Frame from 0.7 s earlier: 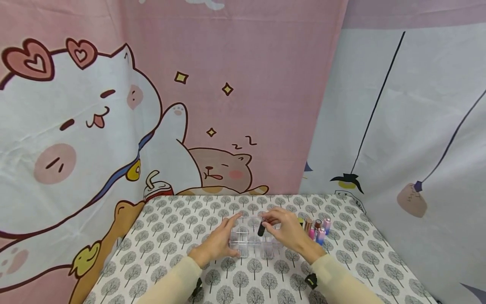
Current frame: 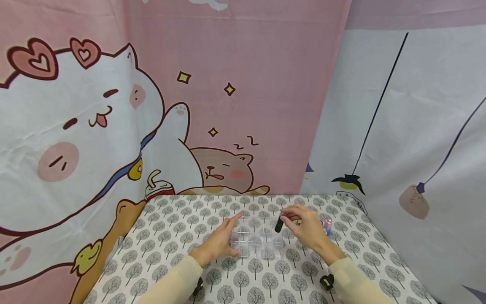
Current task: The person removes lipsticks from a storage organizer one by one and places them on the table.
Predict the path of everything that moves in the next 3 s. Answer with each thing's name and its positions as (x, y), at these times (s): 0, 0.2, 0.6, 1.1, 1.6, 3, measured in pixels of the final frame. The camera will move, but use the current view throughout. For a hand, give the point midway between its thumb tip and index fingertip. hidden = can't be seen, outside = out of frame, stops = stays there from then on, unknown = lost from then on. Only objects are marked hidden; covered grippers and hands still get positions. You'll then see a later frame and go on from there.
black lipstick tube: (279, 225) (285, 222) (296, 221) (313, 218) (328, 219) (331, 237)
right hand: (287, 216) (292, 215) (304, 213) (323, 210) (338, 212) (338, 230)

